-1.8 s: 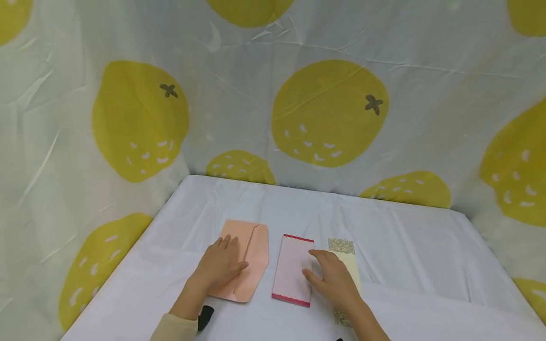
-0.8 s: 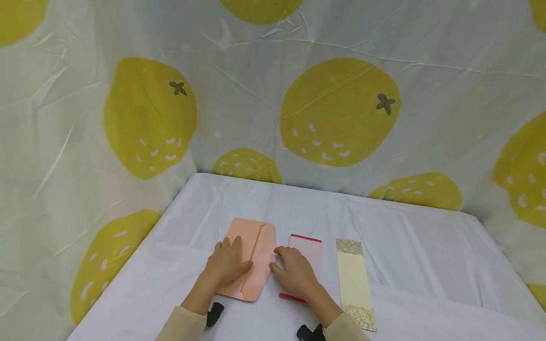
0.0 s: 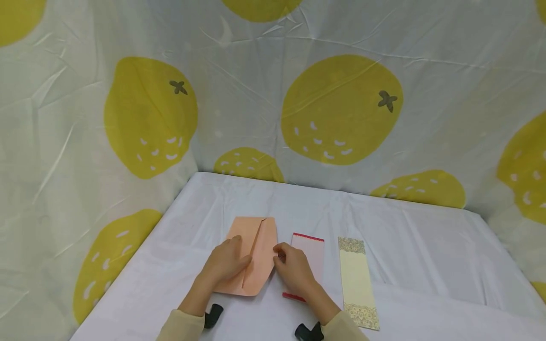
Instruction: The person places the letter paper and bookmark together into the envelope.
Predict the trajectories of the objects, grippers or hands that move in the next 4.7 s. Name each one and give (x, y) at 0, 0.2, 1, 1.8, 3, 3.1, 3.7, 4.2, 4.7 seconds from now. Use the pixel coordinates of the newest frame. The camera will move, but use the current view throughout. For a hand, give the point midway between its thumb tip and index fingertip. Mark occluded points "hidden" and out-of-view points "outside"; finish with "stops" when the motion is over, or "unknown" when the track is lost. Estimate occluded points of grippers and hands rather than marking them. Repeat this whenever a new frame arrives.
left hand: (249, 248) (249, 248) (258, 246) (257, 246) (261, 252) stops
right hand: (279, 256) (279, 254) (281, 254) (282, 254) (334, 249) (334, 251) (327, 260) (327, 262) (326, 257)

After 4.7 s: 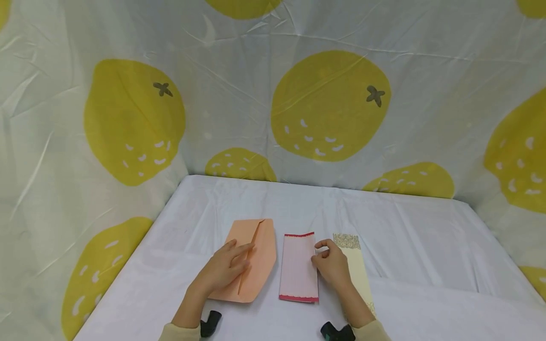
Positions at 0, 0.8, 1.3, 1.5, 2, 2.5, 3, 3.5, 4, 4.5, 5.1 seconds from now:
pink letter paper with red edges: (299, 267) (298, 262) (296, 257) (292, 257) (280, 258) (272, 258) (264, 257) (257, 258) (252, 258) (249, 260) (248, 262)
right hand: (322, 255) (318, 249) (317, 244) (314, 244) (303, 246) (295, 246) (286, 246) (274, 247) (266, 247) (260, 250) (257, 251)

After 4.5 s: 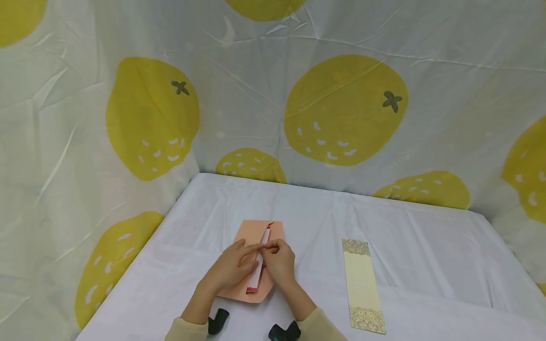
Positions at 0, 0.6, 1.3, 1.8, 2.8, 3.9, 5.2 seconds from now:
right hand: (268, 250) (266, 252) (265, 254) (273, 254) (306, 255) (374, 265) (380, 276)

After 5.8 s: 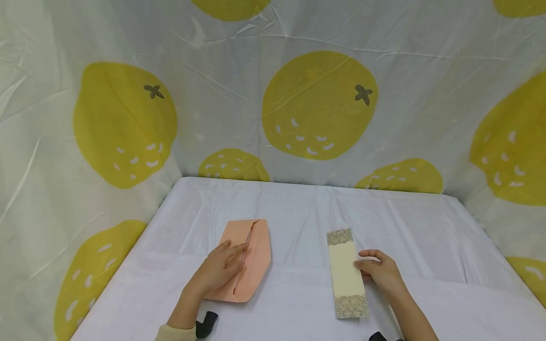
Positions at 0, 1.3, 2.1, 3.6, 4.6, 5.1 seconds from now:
cream bookmark with patterned ends: (346, 272) (308, 268) (274, 262) (257, 258) (250, 259) (246, 260)
right hand: (364, 260) (325, 258) (292, 254) (274, 250) (263, 253) (258, 253)

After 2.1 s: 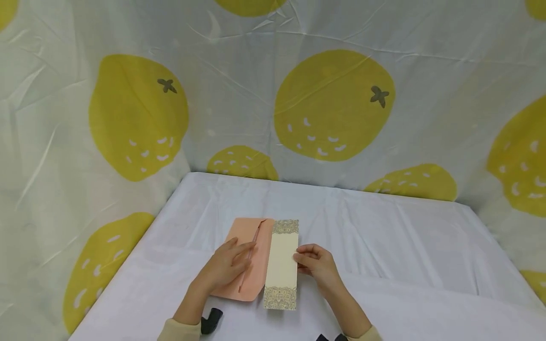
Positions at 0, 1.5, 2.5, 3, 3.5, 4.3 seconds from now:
cream bookmark with patterned ends: (282, 262) (264, 257) (258, 259) (254, 259) stops
right hand: (301, 255) (282, 251) (271, 253) (265, 252) (261, 253) (258, 254)

